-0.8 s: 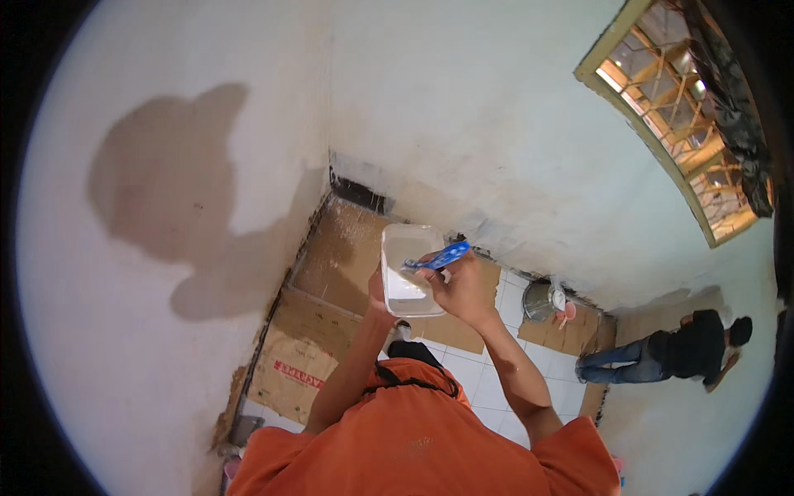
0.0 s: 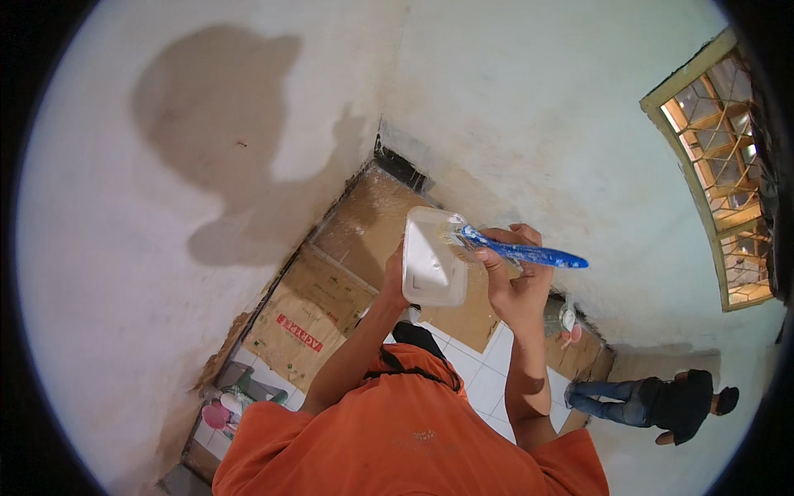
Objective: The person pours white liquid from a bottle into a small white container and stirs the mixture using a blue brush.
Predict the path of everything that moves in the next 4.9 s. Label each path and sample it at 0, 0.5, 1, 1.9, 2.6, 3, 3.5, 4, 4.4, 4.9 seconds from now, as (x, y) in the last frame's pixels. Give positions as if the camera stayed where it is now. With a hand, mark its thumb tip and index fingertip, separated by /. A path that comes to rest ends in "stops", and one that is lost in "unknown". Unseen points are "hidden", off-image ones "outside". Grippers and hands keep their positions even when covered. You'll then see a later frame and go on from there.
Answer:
small white plastic container: (435, 257) (411, 260) (383, 266) (361, 300) (382, 348) (381, 359) (393, 355) (358, 338) (338, 315) (310, 303)
blue paint brush: (511, 250) (435, 251) (436, 255) (364, 312) (406, 373) (447, 386) (418, 388) (372, 364) (351, 336) (310, 312)
left hand: (409, 238)/(431, 233) (379, 244)/(405, 236) (347, 260)/(370, 248) (326, 303)/(346, 283) (354, 360)/(364, 336) (356, 375)/(361, 348) (367, 369)/(374, 347) (332, 353)/(339, 326) (320, 336)/(319, 311) (292, 328)/(291, 304)
right hand: (475, 252)/(482, 241) (420, 265)/(423, 257) (405, 267)/(405, 256) (360, 322)/(360, 315) (403, 383)/(405, 377) (435, 392)/(435, 387) (421, 394)/(416, 381) (374, 373)/(384, 355) (362, 320)/(354, 321) (337, 293)/(328, 293)

